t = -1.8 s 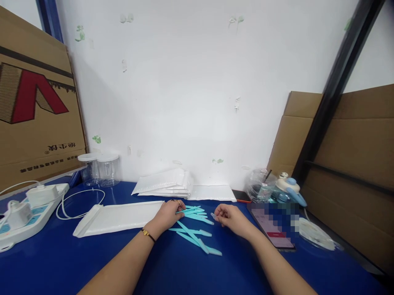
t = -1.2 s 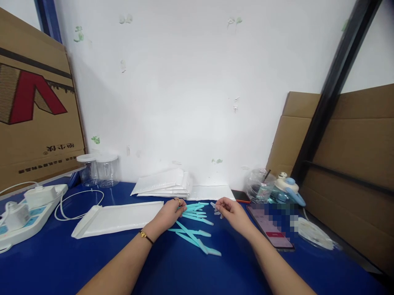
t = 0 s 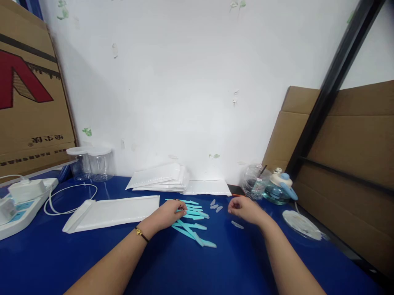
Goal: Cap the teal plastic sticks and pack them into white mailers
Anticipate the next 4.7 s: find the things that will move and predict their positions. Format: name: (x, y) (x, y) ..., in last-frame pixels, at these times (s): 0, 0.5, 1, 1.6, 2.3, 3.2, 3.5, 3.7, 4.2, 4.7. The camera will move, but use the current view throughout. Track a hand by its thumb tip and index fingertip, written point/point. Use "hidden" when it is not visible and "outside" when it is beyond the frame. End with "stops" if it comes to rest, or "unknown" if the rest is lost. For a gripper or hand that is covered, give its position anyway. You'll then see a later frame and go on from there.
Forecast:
teal plastic stick: hidden hidden hidden hidden (192, 209) (190, 212) (191, 216) stops
small clear plastic cap: hidden hidden hidden hidden (217, 209) (207, 214) (205, 216) (206, 220) stops
left hand: (187, 211)/(186, 215) (192, 210)/(189, 217) (191, 208)/(183, 219) (194, 216)/(187, 225) (184, 213)/(186, 213) (182, 210)/(181, 213) (185, 214)/(185, 217) (185, 213)/(187, 212) (180, 208)/(181, 210) (179, 207)/(180, 211)
right hand: (229, 212)/(229, 213) (217, 213)/(215, 213) (212, 214)/(207, 216) (207, 224)/(205, 226) (220, 207)/(213, 208) (212, 214)/(211, 217) (206, 217)/(204, 219) (211, 211)/(208, 214) (216, 209)/(214, 212) (212, 215)/(213, 214)

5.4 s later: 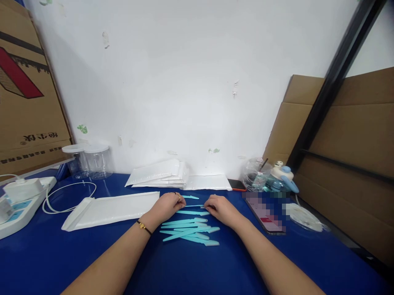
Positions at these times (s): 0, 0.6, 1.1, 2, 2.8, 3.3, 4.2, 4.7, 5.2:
bunch of teal plastic sticks: (189, 229) (189, 229) (189, 229) (189, 229) (195, 225) (190, 225) (185, 272) hidden outside
teal plastic stick: (188, 197) (188, 197) (187, 196) (193, 205) hidden hidden hidden hidden hidden
small clear plastic cap: hidden hidden (214, 196) (206, 205) hidden hidden hidden hidden hidden
left hand: (184, 204)/(185, 209) (183, 205)/(185, 209) (183, 199)/(186, 194) (184, 204)/(184, 205) (191, 228)/(192, 201) (193, 231)/(193, 222) (216, 231)/(207, 232) outside/(193, 256) (154, 248)/(156, 223)
right hand: (208, 207)/(203, 210) (212, 208)/(208, 211) (220, 196)/(212, 195) (208, 207)/(206, 207) (203, 227)/(199, 201) (205, 228)/(194, 221) (199, 220)/(194, 191) (255, 237)/(263, 264) (267, 241)/(263, 241)

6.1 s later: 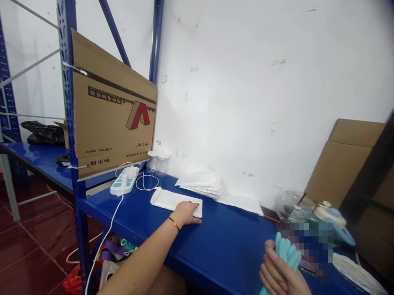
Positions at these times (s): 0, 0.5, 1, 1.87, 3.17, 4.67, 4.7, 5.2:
white padded mailer: (177, 202) (176, 202) (232, 249) (219, 255) (233, 286) (234, 274) (234, 275) (249, 204)
bunch of teal plastic sticks: (283, 261) (283, 266) (269, 268) (267, 279) (247, 261) hidden hidden hidden
left hand: (197, 220)/(197, 206) (193, 210)/(195, 211) (220, 283)/outside (208, 234)/(237, 238) (223, 292)/outside (232, 266)/(240, 279) (232, 266)/(241, 284) (209, 192)/(226, 203)
right hand: (267, 246)/(261, 247) (269, 251)/(261, 253) (252, 249)/(247, 253) (252, 270)/(250, 264) (238, 253)/(230, 238) (262, 251)/(249, 244) (266, 261)/(248, 246) (277, 199)/(272, 197)

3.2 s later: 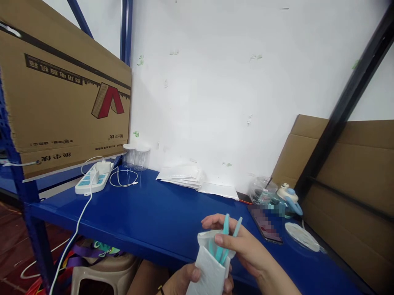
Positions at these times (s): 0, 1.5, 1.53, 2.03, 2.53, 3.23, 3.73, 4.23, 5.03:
white padded mailer: (209, 269) (211, 257) (210, 258) (226, 191) (220, 189) stops
white padded mailer: (179, 172) (179, 172) (179, 172) (179, 172) (179, 172) (175, 175) (191, 196) (197, 189) (180, 167)
left hand: (200, 276)/(230, 272) (210, 250)/(217, 260) (210, 250)/(218, 264) (189, 184)/(206, 193) (180, 184)/(182, 185) (171, 177)/(178, 179) (183, 177)/(178, 173) (192, 170)/(186, 163) (190, 151)/(182, 139)
right hand: (215, 238)/(208, 225) (235, 233)/(225, 228) (238, 242)/(224, 230) (250, 185)/(246, 184) (232, 183)/(235, 186) (194, 178)/(188, 174) (209, 223)/(212, 196) (206, 224)/(210, 196) (206, 212)/(203, 205)

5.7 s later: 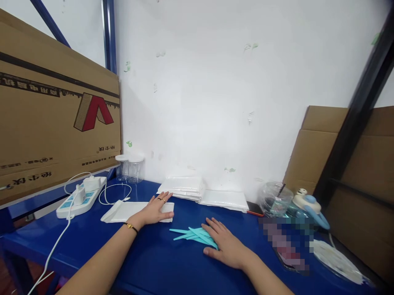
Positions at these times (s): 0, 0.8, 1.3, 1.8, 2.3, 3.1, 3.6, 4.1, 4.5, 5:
bunch of teal plastic sticks: (196, 236) (212, 246) (209, 242) stops
teal plastic stick: hidden (210, 230) (209, 223) (206, 218) (198, 211) (200, 202) stops
teal plastic stick: hidden hidden (211, 237) (211, 237) (211, 237) (202, 216) (199, 211) (199, 211) hidden hidden
teal plastic stick: hidden hidden hidden hidden hidden (199, 239) (204, 238) (196, 218) hidden hidden
teal plastic stick: hidden hidden hidden hidden hidden hidden hidden (198, 249) (208, 234) (196, 218)
small clear plastic cap: hidden hidden (218, 224) (217, 223) (225, 221) (224, 219) (224, 219) hidden hidden hidden
left hand: (174, 217)/(174, 195) (225, 288)/(217, 236) (205, 225)/(204, 222) (200, 219)/(201, 220) (192, 213)/(193, 214) (194, 216)/(193, 217) (202, 238)/(200, 237) (197, 220)/(195, 214) (207, 234)/(203, 236) (200, 223)/(198, 218)
right hand: (207, 253)/(202, 225) (222, 225)/(219, 212) (222, 224)/(220, 225) (221, 224)/(220, 224) (229, 222)/(229, 222) (228, 228)/(228, 227) (210, 237)/(211, 237) (222, 227)/(224, 226) (215, 236)/(217, 236) (226, 225)/(227, 227)

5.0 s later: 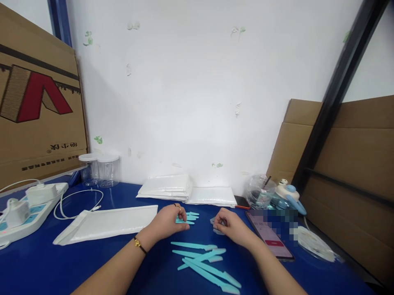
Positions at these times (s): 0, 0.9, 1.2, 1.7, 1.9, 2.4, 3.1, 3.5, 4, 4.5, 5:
teal plastic stick: (194, 246) (188, 221) hidden hidden hidden hidden hidden hidden hidden hidden hidden
teal plastic stick: (203, 258) (202, 258) (202, 239) (191, 224) hidden hidden hidden hidden hidden hidden hidden
teal plastic stick: (197, 255) (197, 255) (197, 255) (197, 255) (197, 251) (185, 221) hidden hidden hidden hidden hidden
teal plastic stick: (212, 270) (212, 270) (212, 270) (212, 270) (212, 270) (212, 270) (200, 240) (188, 219) hidden hidden hidden
teal plastic stick: (210, 277) (210, 277) (210, 277) (210, 277) (210, 277) (210, 277) (210, 277) (210, 277) (205, 250) (198, 229) (196, 229)
left hand: (188, 228)/(185, 222) (187, 227)/(183, 224) (198, 242)/(195, 244) (188, 241)/(187, 232) (191, 257)/(189, 249) (177, 224)/(175, 223) (190, 236)/(191, 240) (182, 220)/(181, 218) (198, 252)/(195, 250) (189, 228)/(186, 230) (187, 226)/(184, 228)
right hand: (216, 226)/(217, 227) (220, 252)/(220, 243) (214, 244)/(216, 241) (217, 240)/(219, 236) (215, 263)/(216, 251) (219, 226)/(222, 225) (218, 249)/(220, 245) (221, 223)/(222, 222) (217, 225)/(220, 234) (218, 231)/(223, 241) (214, 225)/(219, 233)

